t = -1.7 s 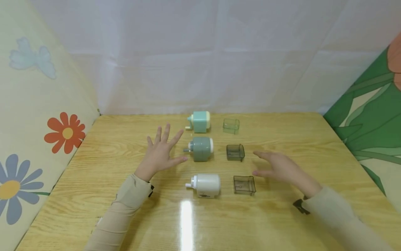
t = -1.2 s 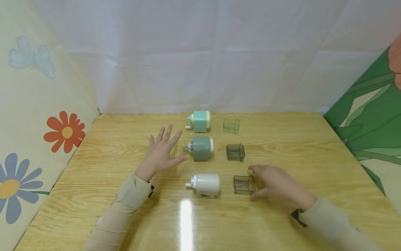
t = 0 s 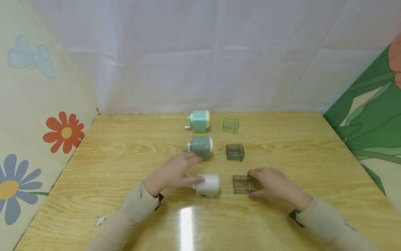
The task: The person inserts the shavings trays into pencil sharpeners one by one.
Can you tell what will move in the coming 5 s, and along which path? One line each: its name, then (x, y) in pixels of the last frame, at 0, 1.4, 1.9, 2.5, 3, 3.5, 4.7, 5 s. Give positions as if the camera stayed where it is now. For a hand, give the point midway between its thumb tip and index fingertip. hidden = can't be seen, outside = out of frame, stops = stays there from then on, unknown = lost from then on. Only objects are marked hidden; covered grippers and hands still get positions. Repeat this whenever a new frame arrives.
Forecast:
smoky brown transparent shavings tray: (244, 184) (240, 185) (237, 184) (234, 185) (231, 185) (229, 185) (225, 185) (225, 185)
left hand: (212, 170) (212, 181) stops
right hand: (257, 186) (253, 187) (251, 187) (248, 187) (245, 188) (242, 189) (238, 189) (238, 190)

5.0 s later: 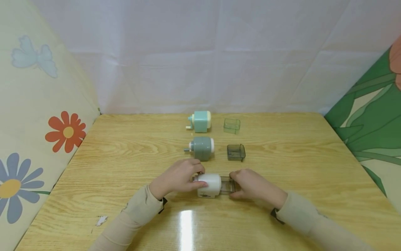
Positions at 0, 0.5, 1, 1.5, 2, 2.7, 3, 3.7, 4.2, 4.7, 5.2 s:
right hand: (239, 190) (239, 191) (239, 190) (239, 192) (237, 194) (232, 194) (231, 194) (232, 194) (228, 194) stops

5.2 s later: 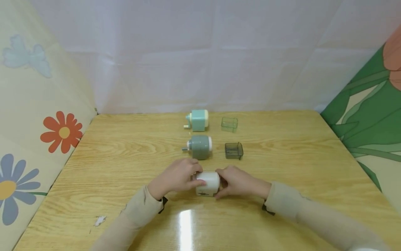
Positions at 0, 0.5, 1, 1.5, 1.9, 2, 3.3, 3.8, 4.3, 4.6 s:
dark gray transparent shavings tray: (234, 151) (234, 151) (234, 151) (233, 151) (233, 150) (234, 151) (231, 150) (225, 150) (220, 150) (218, 150)
left hand: (212, 180) (213, 160) (211, 147) (208, 146) (210, 142) (212, 141) (215, 144) stops
right hand: (224, 191) (236, 170) (243, 151) (245, 151) (244, 151) (244, 151) (241, 151) (235, 151) (231, 151) (228, 150)

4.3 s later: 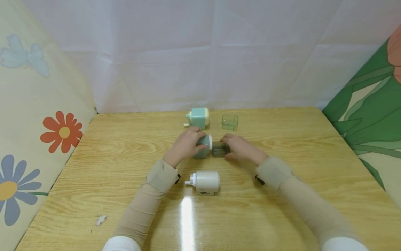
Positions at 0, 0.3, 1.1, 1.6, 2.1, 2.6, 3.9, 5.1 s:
dark gray transparent shavings tray: (221, 149) (219, 148) (216, 149) (216, 149) (215, 149) (215, 149) (213, 150) hidden
right hand: (231, 149) (229, 149) (224, 150) (224, 150) (220, 150) (220, 149) (216, 151) (212, 149)

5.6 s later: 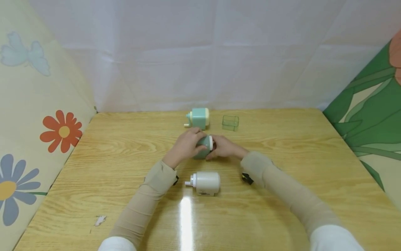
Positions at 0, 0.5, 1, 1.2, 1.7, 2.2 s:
left hand: (216, 142) (214, 136) (214, 130) (212, 130) (207, 129) (204, 126)
right hand: (212, 149) (220, 146) (234, 133) (240, 126) stops

